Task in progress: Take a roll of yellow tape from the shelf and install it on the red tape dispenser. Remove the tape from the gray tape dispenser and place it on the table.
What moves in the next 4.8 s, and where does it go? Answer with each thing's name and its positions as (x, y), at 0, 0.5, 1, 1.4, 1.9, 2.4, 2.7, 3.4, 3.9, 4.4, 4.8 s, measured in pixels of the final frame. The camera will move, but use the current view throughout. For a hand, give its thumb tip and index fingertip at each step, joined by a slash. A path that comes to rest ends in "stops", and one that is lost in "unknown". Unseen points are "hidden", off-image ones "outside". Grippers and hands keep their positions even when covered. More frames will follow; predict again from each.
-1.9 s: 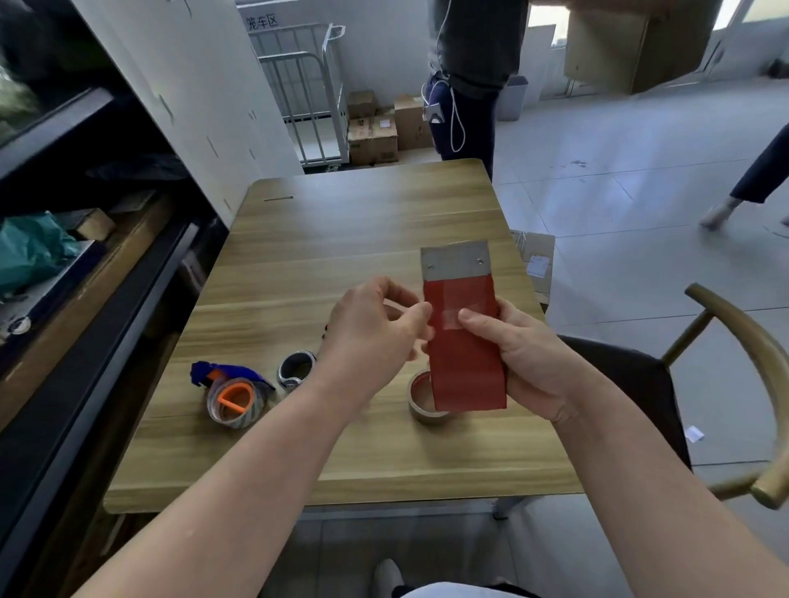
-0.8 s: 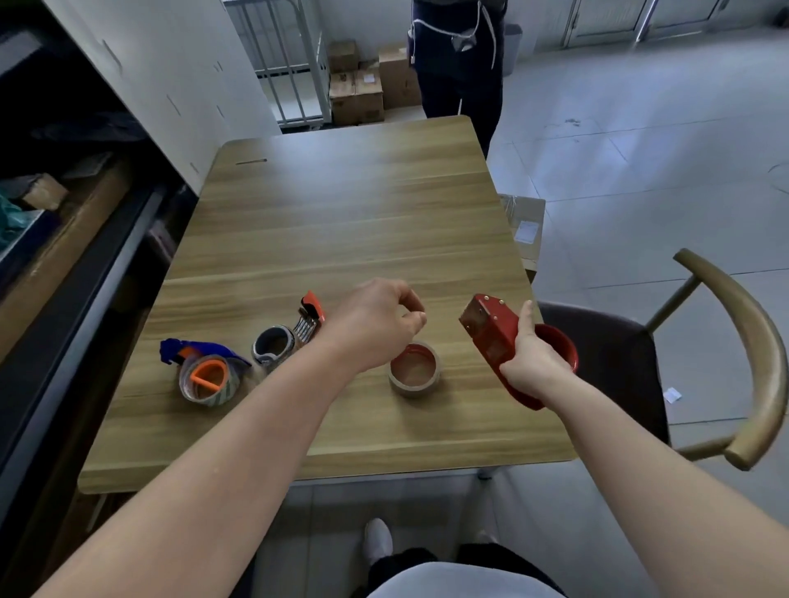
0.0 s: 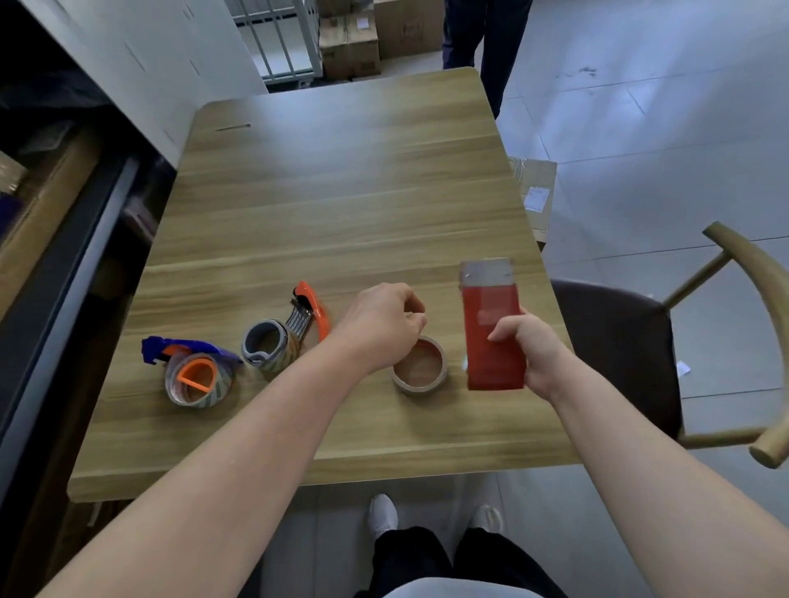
red tape dispenser with yellow tape: (491, 328) (489, 322) (470, 309) (468, 277) (472, 282) stops
brown tape roll with red core: (419, 366) (419, 366) (419, 366) (419, 366) (419, 366) (413, 363) (394, 309) (346, 239) (354, 241) stops
gray tape dispenser with orange handle: (290, 333) (290, 333) (290, 333) (290, 333) (290, 333) (290, 333) (290, 333) (290, 333) (292, 323) (316, 292) (307, 283)
nearly empty clear tape roll: (269, 363) (269, 363) (269, 363) (269, 363) (269, 363) (269, 363) (269, 363) (269, 363) (278, 342) (323, 326) (317, 322)
left hand: (424, 307)/(423, 306) (458, 316)/(469, 333) (441, 297)/(438, 310) (411, 294)/(401, 301) (368, 309)/(378, 303) (368, 339)/(375, 333) (325, 338)/(337, 326) (226, 284)/(241, 273) (241, 296)/(248, 292) (306, 300)/(314, 305) (285, 287)/(298, 301)
right hand: (491, 340)/(477, 314) (508, 311)/(480, 313) (464, 320)/(474, 319) (478, 287)/(487, 287) (489, 286)/(505, 272) (430, 382)/(418, 383) (410, 324)/(395, 326) (348, 263)/(355, 234) (322, 317)/(320, 324) (312, 271)/(317, 255) (334, 307)/(330, 316)

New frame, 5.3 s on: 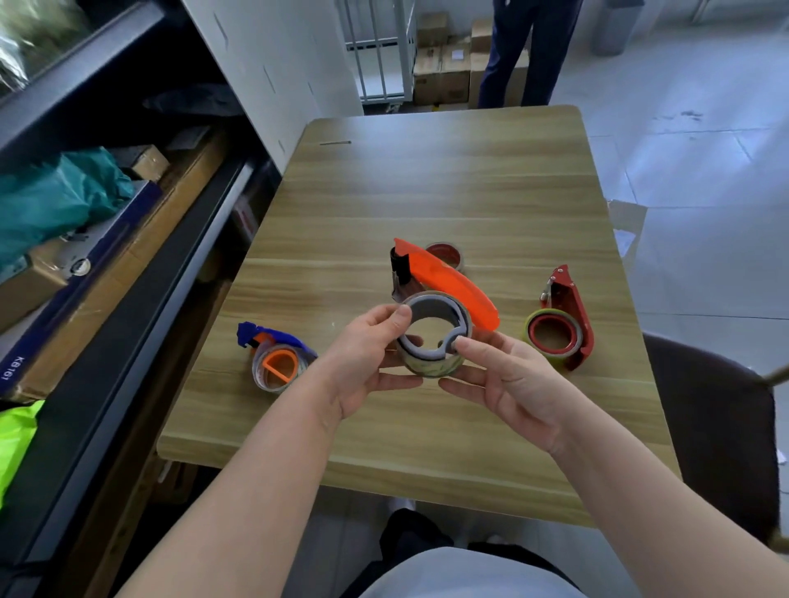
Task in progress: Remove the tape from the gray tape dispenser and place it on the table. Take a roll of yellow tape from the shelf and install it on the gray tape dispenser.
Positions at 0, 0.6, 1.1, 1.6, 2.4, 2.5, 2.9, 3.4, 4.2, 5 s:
gray tape dispenser with orange handle: (438, 306) (438, 300) (462, 327) (497, 319) (482, 305) (479, 303) (476, 296) (458, 287) (306, 382) hidden
nearly empty clear tape roll: (433, 343) (423, 328) (435, 345) (466, 319) (397, 302) (391, 298) (429, 250) (444, 250) stops
left hand: (410, 308)/(423, 314) (408, 297)/(419, 292) (437, 314)/(430, 298) (433, 313)/(433, 311) (393, 306)/(395, 303) (385, 301)/(389, 298) (412, 254)/(425, 255) (411, 246)/(428, 235) (235, 366)/(267, 381) unknown
right hand: (457, 345)/(444, 331) (431, 369)/(444, 350) (458, 317)/(444, 324) (491, 298)/(487, 315) (466, 302)/(492, 302) (462, 299)/(490, 300) (463, 293)/(485, 297) (452, 290)/(462, 293) (297, 403)/(306, 383) unknown

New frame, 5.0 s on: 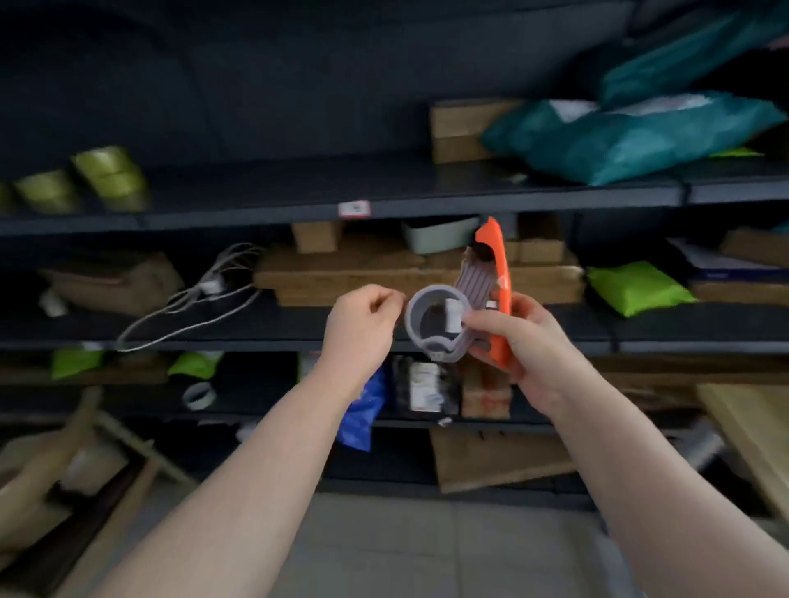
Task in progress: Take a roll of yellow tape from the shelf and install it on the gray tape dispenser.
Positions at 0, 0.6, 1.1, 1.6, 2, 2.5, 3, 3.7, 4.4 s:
gray tape dispenser with orange handle: (467, 300) (229, 198) (173, 163) (155, 154) (180, 152) (321, 207) (668, 423) outside outside
yellow tape roll: (104, 163) (104, 163) (104, 163) (104, 156) (135, 134) (316, 197) (555, 394) outside outside
left hand: (400, 294)/(411, 302) (135, 227)/(146, 218) (89, 166)/(79, 160) (93, 167)/(92, 148) (130, 143)/(129, 134) (294, 179)/(312, 184) (588, 386)/(585, 384) outside outside
right hand: (458, 317)/(478, 298) (208, 206)/(248, 198) (155, 166)/(187, 164) (136, 160)/(171, 153) (167, 159)/(194, 151) (338, 201)/(315, 192) (692, 423)/(676, 398) outside outside

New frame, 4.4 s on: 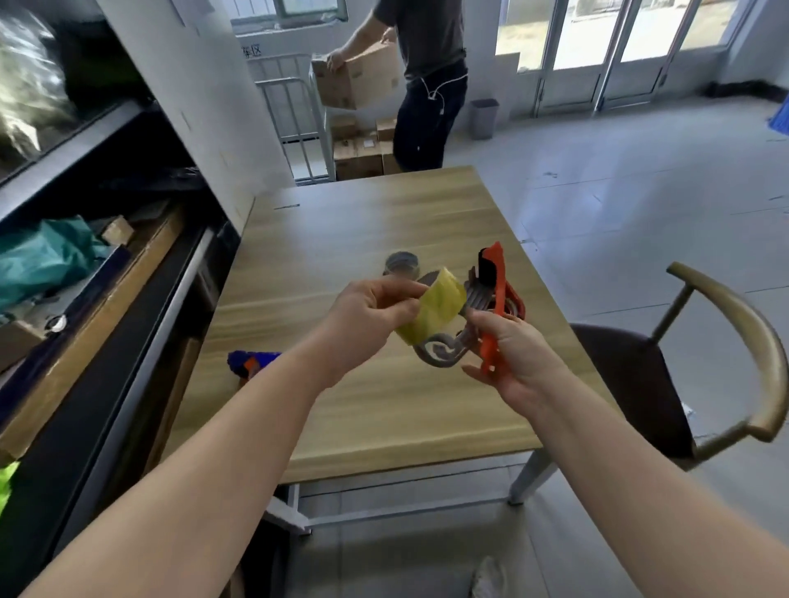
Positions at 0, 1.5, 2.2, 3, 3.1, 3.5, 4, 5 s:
gray tape dispenser with orange handle: (478, 308) (458, 259) (467, 268) (472, 245) (472, 252) (472, 252) (474, 252) (490, 234)
yellow tape roll: (432, 307) (417, 260) (420, 259) (422, 270) (424, 272) (426, 264) (426, 254) (435, 242)
left hand: (418, 300)/(435, 293) (411, 243)/(414, 241) (389, 244)/(404, 250) (397, 242)/(411, 248) (410, 240)/(402, 251) (437, 219)/(400, 235) (445, 243)/(436, 254) (448, 262)/(458, 243)
right hand: (461, 312)/(468, 310) (438, 272)/(446, 254) (456, 261)/(460, 269) (454, 252)/(482, 243) (454, 252)/(482, 250) (447, 244)/(472, 261) (447, 245)/(476, 260) (462, 234)/(503, 236)

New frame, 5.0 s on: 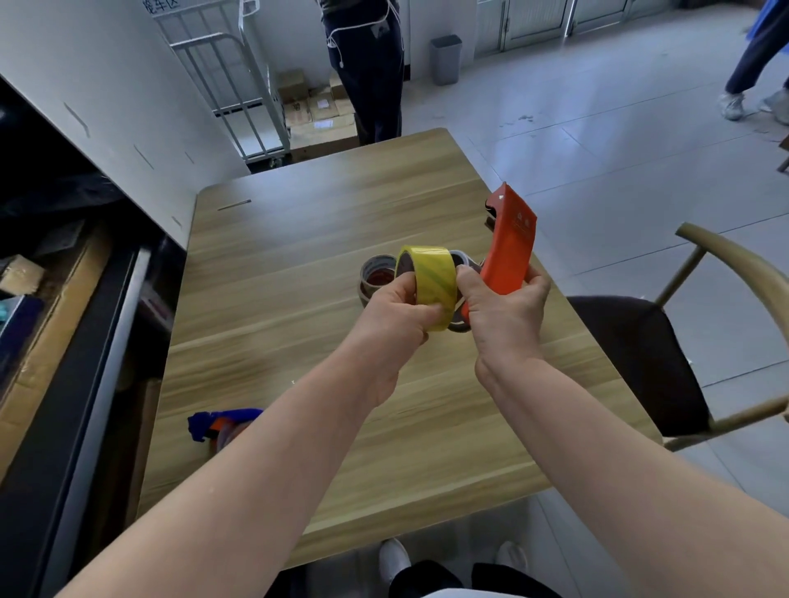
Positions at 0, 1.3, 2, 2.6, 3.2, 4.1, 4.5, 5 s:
gray tape dispenser with orange handle: (497, 256) (484, 268) (479, 300) (469, 301) (474, 313) (468, 318) (463, 338) (450, 362)
yellow tape roll: (427, 285) (435, 283) (424, 312) (435, 318) (452, 325) (458, 355) (451, 394) (457, 415)
left hand: (447, 309)/(458, 281) (392, 237)/(409, 256) (406, 258)/(420, 279) (372, 226)/(416, 275) (426, 333)/(412, 303) (415, 301)/(413, 301) (418, 287)/(406, 291) (427, 282)/(414, 289)
right hand: (461, 263)/(512, 255) (484, 265)/(455, 266) (452, 285)/(437, 285) (460, 277)/(429, 287) (472, 284)/(428, 296) (464, 302)/(420, 323) (453, 371)/(422, 353) (457, 399)/(445, 396)

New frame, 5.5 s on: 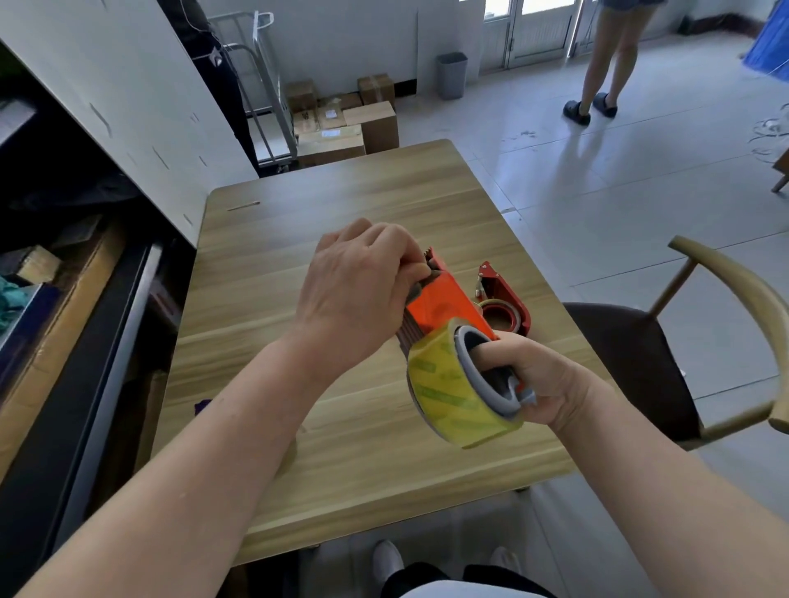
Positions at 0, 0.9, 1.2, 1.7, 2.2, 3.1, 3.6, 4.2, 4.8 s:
gray tape dispenser with orange handle: (456, 333) (454, 357) (455, 358) (444, 335) (451, 316) (440, 316) (454, 316) (439, 269) (431, 302)
yellow tape roll: (461, 383) (464, 407) (466, 411) (441, 391) (456, 374) (453, 372) (474, 375) (406, 295) hidden
left hand: (424, 257)/(408, 262) (424, 285)/(425, 286) (431, 292)/(424, 289) (414, 259)/(406, 260) (391, 245)/(385, 249) (399, 234)/(401, 238) (356, 187)/(348, 200) (391, 271)/(408, 270) (422, 232)/(420, 238)
right hand: (461, 373)/(460, 368) (451, 372)/(472, 401) (449, 378)/(476, 400) (446, 376)/(428, 365) (447, 344)/(431, 337) (446, 354)/(431, 354) (450, 342)/(445, 343) (468, 260)/(426, 262) (433, 342)/(437, 266)

